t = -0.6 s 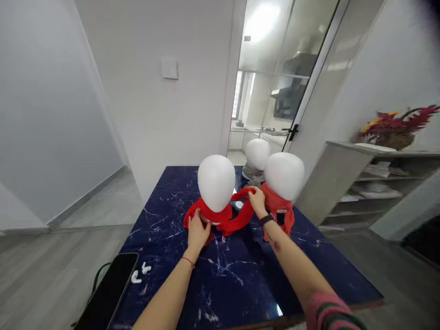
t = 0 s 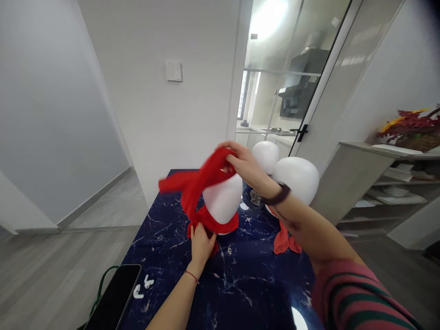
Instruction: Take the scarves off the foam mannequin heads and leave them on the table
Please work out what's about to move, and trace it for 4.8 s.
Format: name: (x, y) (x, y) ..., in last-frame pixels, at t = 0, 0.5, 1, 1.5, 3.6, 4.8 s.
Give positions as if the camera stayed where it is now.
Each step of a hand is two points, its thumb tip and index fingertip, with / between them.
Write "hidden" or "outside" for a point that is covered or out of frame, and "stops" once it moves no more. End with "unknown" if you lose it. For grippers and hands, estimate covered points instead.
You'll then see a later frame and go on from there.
white foam mannequin head: (223, 198) (222, 194) (222, 194) (222, 194) (192, 192) (186, 171)
bright red scarf: (199, 186) (250, 231) (210, 215) (271, 257) (224, 229) (230, 206)
left hand: (214, 232)/(207, 221) (215, 231)/(206, 217) (214, 231)/(207, 218) (214, 231)/(208, 218) (200, 216)/(184, 205) (191, 190)/(181, 183)
right hand: (224, 157)/(215, 151) (259, 248)/(258, 229) (227, 149)/(223, 148) (265, 197)/(259, 192) (236, 231)/(231, 221) (228, 193)/(230, 193)

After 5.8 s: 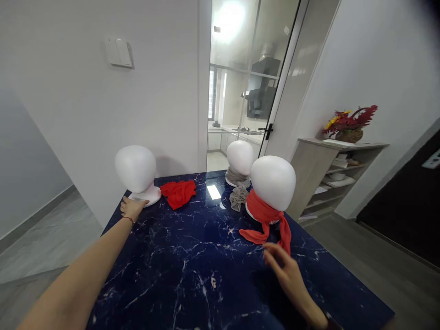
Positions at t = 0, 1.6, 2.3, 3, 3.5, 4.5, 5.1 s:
white foam mannequin head: (272, 185) (235, 191) (194, 217) stops
coral orange scarf: (265, 214) (223, 234) (201, 266) (198, 265) (196, 260) (192, 266) (180, 257)
left hand: (147, 200)/(132, 190) (231, 271)/(220, 260) (190, 280)/(192, 263) (175, 279)/(173, 284) (155, 277)/(156, 270) (156, 283)/(165, 261) (161, 277)/(165, 255)

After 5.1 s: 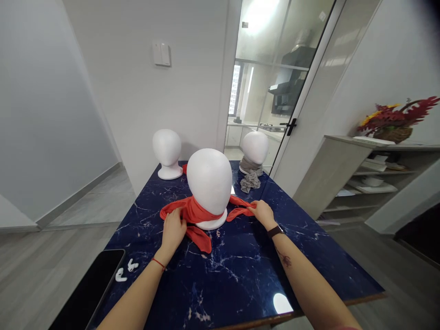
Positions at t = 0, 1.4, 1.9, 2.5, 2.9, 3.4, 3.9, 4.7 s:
white foam mannequin head: (209, 185) (211, 187) (180, 177) (148, 167) (151, 169) stops
coral orange scarf: (195, 214) (241, 247) (256, 221) (217, 212) (210, 179) (203, 190) (196, 192) (196, 192)
left hand: (181, 219)/(184, 208) (201, 220)/(190, 200) unknown
right hand: (249, 206)/(251, 203) (249, 234)/(248, 216) (268, 213)/(267, 207) (209, 228)/(206, 208) (209, 183)/(202, 176) (195, 201)/(191, 185) (237, 194)/(236, 186) (249, 171)/(251, 171)

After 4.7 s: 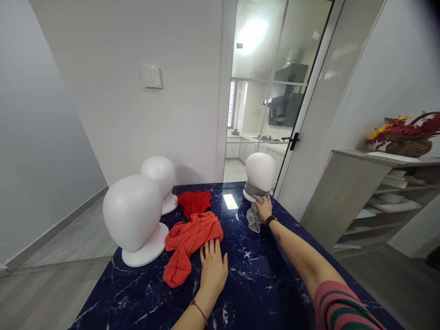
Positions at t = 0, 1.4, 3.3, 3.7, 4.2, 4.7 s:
white foam mannequin head: (260, 174) (279, 264) (264, 256) stops
gray scarf: (255, 205) outside outside (331, 311) (223, 228) outside
left hand: (221, 253)/(218, 239) (261, 320)/(259, 315) (227, 319)/(217, 276) (227, 321)/(217, 276) (220, 318)/(210, 271) (213, 317)/(208, 270)
right hand: (257, 201)/(258, 200) outside (376, 316)/(354, 296) (316, 278)/(312, 277) (246, 180)/(237, 174) outside/(332, 322)

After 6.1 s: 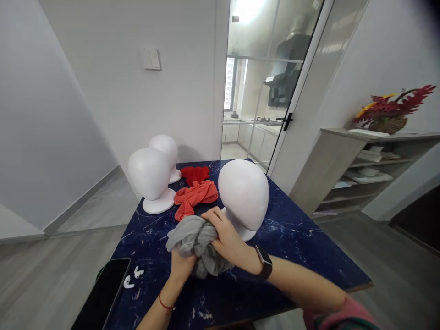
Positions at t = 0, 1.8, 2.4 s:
white foam mannequin head: (243, 197) (150, 209) (138, 215)
gray scarf: (198, 243) (206, 234) (206, 234)
left hand: (198, 239)/(194, 228) (141, 262)/(126, 241) (150, 274)/(133, 264)
right hand: (212, 239)/(196, 222) (145, 239)/(168, 217) (144, 256)/(166, 221)

